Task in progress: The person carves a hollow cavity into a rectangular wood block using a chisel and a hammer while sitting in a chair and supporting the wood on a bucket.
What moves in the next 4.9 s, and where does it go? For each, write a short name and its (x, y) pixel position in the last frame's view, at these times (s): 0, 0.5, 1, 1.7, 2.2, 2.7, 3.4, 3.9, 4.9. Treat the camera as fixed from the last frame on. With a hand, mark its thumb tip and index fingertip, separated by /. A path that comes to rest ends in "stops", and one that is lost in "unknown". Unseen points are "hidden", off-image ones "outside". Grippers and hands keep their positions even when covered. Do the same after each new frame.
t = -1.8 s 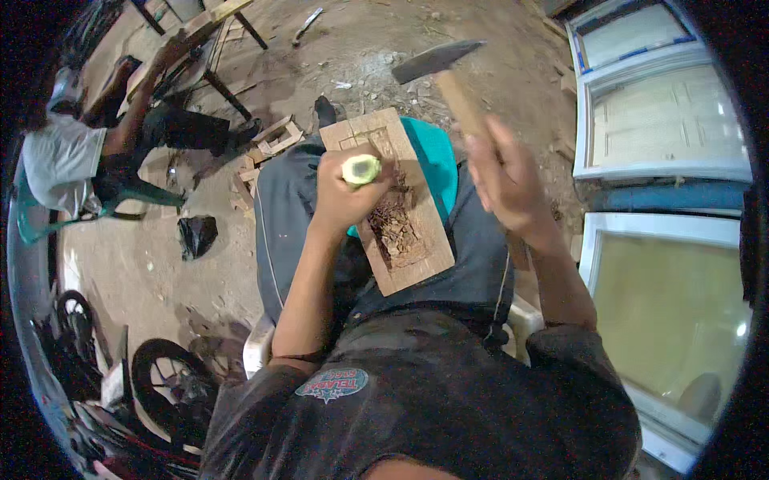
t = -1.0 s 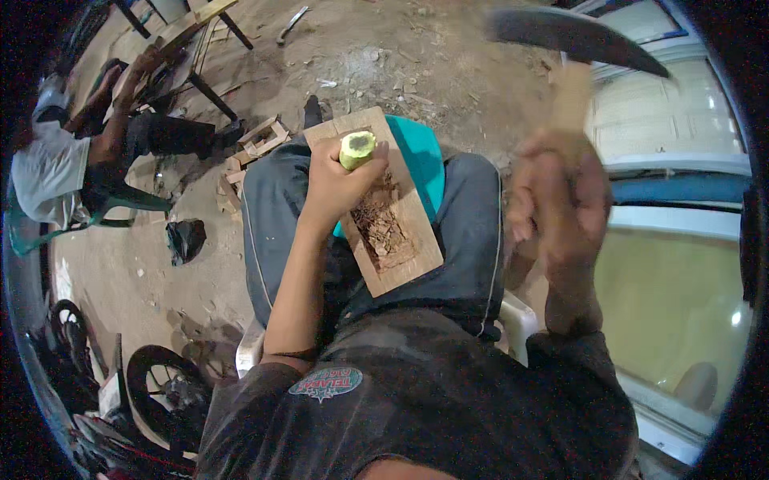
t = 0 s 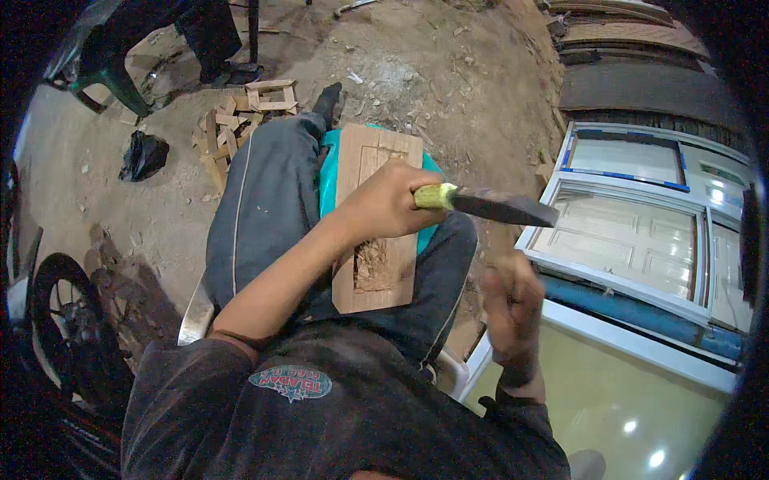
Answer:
chisel with yellow-green handle: (425, 197) (425, 191) (425, 194) (424, 195) (394, 176) (354, 173) (371, 170) (376, 171) (419, 190)
hammer with wooden handle: (502, 250) (592, 291) (579, 298) (602, 307) (482, 295) (450, 297) (452, 294) (449, 292) (504, 240)
left hand: (441, 217)/(434, 204) (441, 214)/(434, 199) (442, 216)/(437, 201) (438, 216)/(434, 200) (426, 187)/(413, 186) (384, 160)/(359, 173) (406, 169)/(394, 177) (410, 176)/(397, 184) (438, 205)/(430, 196)
right hand: (497, 288)/(508, 266) (587, 293)/(574, 283) (539, 300)/(542, 282) (564, 307)/(554, 297) (473, 293)/(467, 296) (440, 296)/(437, 298) (444, 295)/(439, 296) (449, 291)/(438, 297) (504, 267)/(512, 253)

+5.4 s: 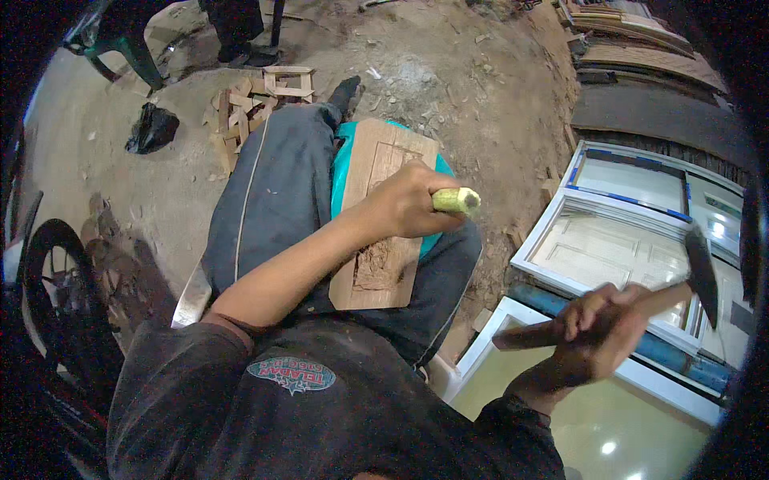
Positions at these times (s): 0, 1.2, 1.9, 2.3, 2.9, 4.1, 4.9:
chisel with yellow-green handle: (443, 200) (439, 210) (352, 149) (376, 160) (403, 166) (429, 162) (429, 169)
hammer with wooden handle: (619, 312) (503, 267) (446, 271) (453, 275) (453, 277) (465, 271) (526, 243)
left hand: (456, 222)/(452, 208) (452, 231)/(446, 218) (374, 122)/(355, 147) (402, 138)/(382, 152) (436, 163)/(422, 172) (457, 171)/(444, 176) (453, 185)/(441, 188)
right hand: (628, 305)/(609, 290) (493, 274)/(498, 275) (441, 266)/(435, 270) (445, 274)/(442, 282) (446, 276)/(442, 285) (466, 273)/(451, 277) (531, 251)/(519, 241)

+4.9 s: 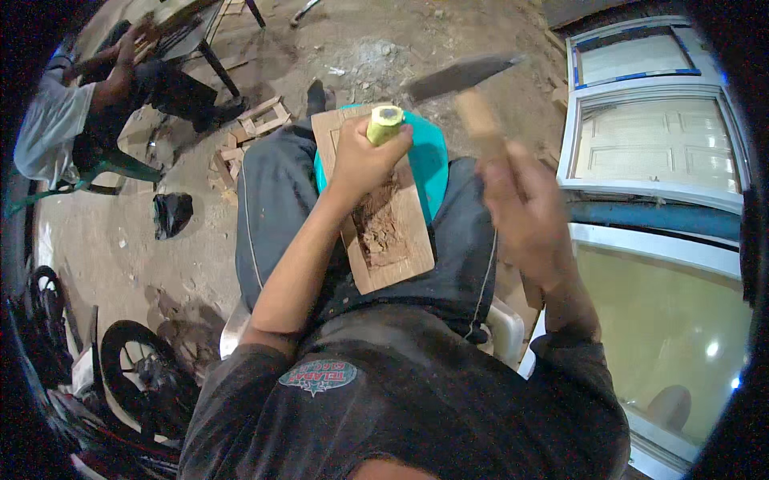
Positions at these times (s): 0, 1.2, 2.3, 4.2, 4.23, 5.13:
hammer with wooden handle: (493, 150) (493, 141) (464, 158) (569, 74) (589, 74) (472, 122)
right hand: (497, 155)/(491, 152) (486, 160)/(481, 155) (464, 173)/(471, 166) (550, 76)/(540, 88) (551, 74)/(537, 83) (490, 104)/(494, 112)

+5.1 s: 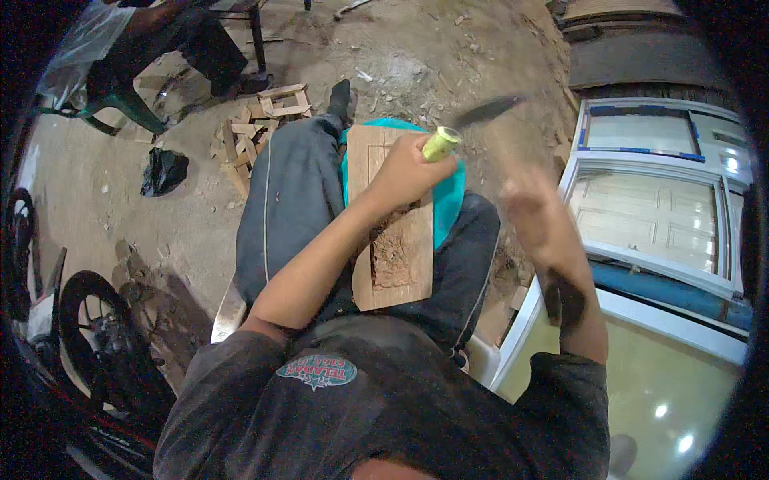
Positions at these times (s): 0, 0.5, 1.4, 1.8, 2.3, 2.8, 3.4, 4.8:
chisel with yellow-green handle: (434, 149) (418, 181) (473, 179) (434, 128) (263, 82) (265, 99) (265, 104) (272, 123)
hammer with wooden handle: (519, 180) (503, 203) (501, 235) (460, 197) (328, 137) (336, 117) (334, 110) (329, 137)
rectangular wood block with carved cavity: (392, 218) (392, 218) (392, 218) (392, 218) (392, 218) (400, 206) (405, 206) (527, 75)
left hand: (451, 159)/(438, 162) (454, 170)/(439, 175) (509, 195)/(483, 201) (470, 126)/(460, 133) (267, 49)/(279, 51) (253, 49)/(265, 53) (245, 56)/(258, 60) (255, 86)/(268, 90)
right hand: (541, 172)/(537, 176) (497, 208)/(500, 196) (497, 238)/(483, 224) (504, 233)/(488, 237) (465, 250)/(461, 249) (429, 192)/(433, 188) (424, 134)/(433, 127) (518, 94)/(557, 83)

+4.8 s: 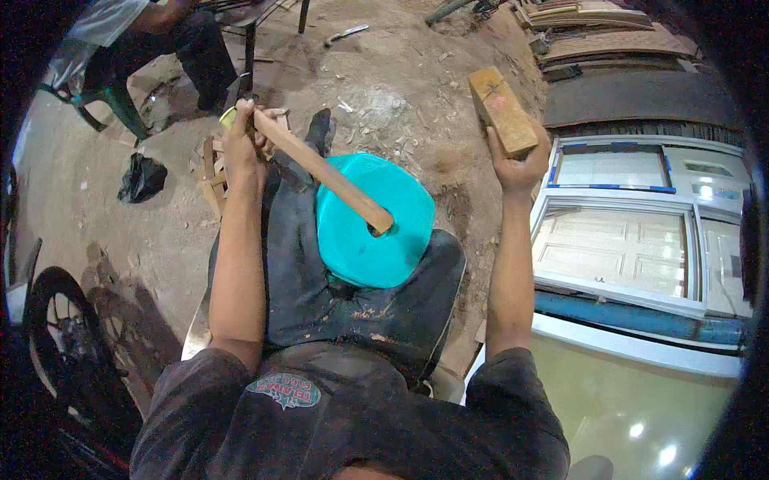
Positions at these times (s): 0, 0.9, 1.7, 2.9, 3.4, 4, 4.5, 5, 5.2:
chisel with yellow-green handle: (258, 142) (259, 141) (256, 143) (379, 177) (370, 150) (362, 123) (418, 182) (381, 182) (386, 183)
hammer with wooden handle: (310, 162) (316, 143) (306, 158) (461, 225) (511, 251) (445, 210) (443, 254) (473, 277) (474, 269)
rectangular wood block with carved cavity: (502, 112) (492, 168) (382, 207) (389, 210) stops
left hand: (247, 102)/(259, 109) (235, 104)/(248, 105) (241, 104)/(250, 105) (349, 16)/(370, 28) (391, 23)/(416, 40) (302, 38)/(325, 47) (467, 158)/(453, 169) (392, 157)/(387, 147) (405, 166)/(395, 161)
right hand: (492, 130)/(529, 120) (569, 162)/(567, 158) (451, 179)/(440, 198) (426, 282)/(427, 256) (389, 309)/(382, 296) (392, 354)/(373, 338) (429, 302)/(416, 276) (454, 297)/(451, 300) (456, 291)/(455, 294)

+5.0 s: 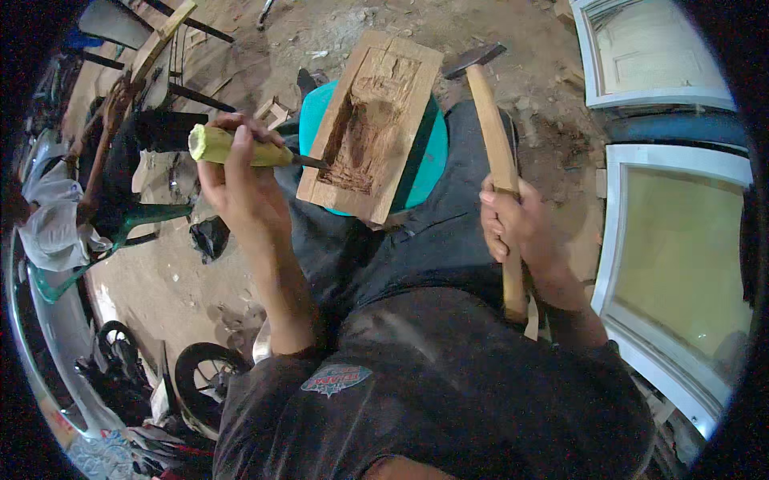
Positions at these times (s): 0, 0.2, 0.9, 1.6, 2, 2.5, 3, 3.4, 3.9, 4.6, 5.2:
chisel with yellow-green handle: (258, 151) (275, 140) (277, 134) (277, 123) (256, 153) (261, 152) (266, 152) (289, 153) (328, 146) (333, 147) (316, 155)
hammer with wooden handle: (497, 150) (500, 138) (495, 137) (499, 137) (496, 138) (494, 140) (485, 133) (472, 154) (515, 107) (644, 98) (447, 132)
left hand: (235, 130)/(238, 119) (279, 109)/(270, 113) (293, 110)/(282, 112) (233, 134)/(259, 88) (257, 126)/(250, 126) (276, 121)/(271, 134) (296, 123)/(287, 139) (319, 130)/(303, 151) (353, 151)/(337, 141) (358, 153)/(336, 142) (340, 155)/(316, 152)
right hand: (481, 191)/(487, 193) (487, 179)/(494, 180) (488, 178)/(496, 183) (490, 179)/(497, 185) (488, 180)/(495, 186) (493, 173)/(494, 189) (489, 174)/(481, 167) (474, 203)/(473, 183) (487, 150)/(462, 128) (636, 154)/(580, 131) (457, 160)/(464, 146)

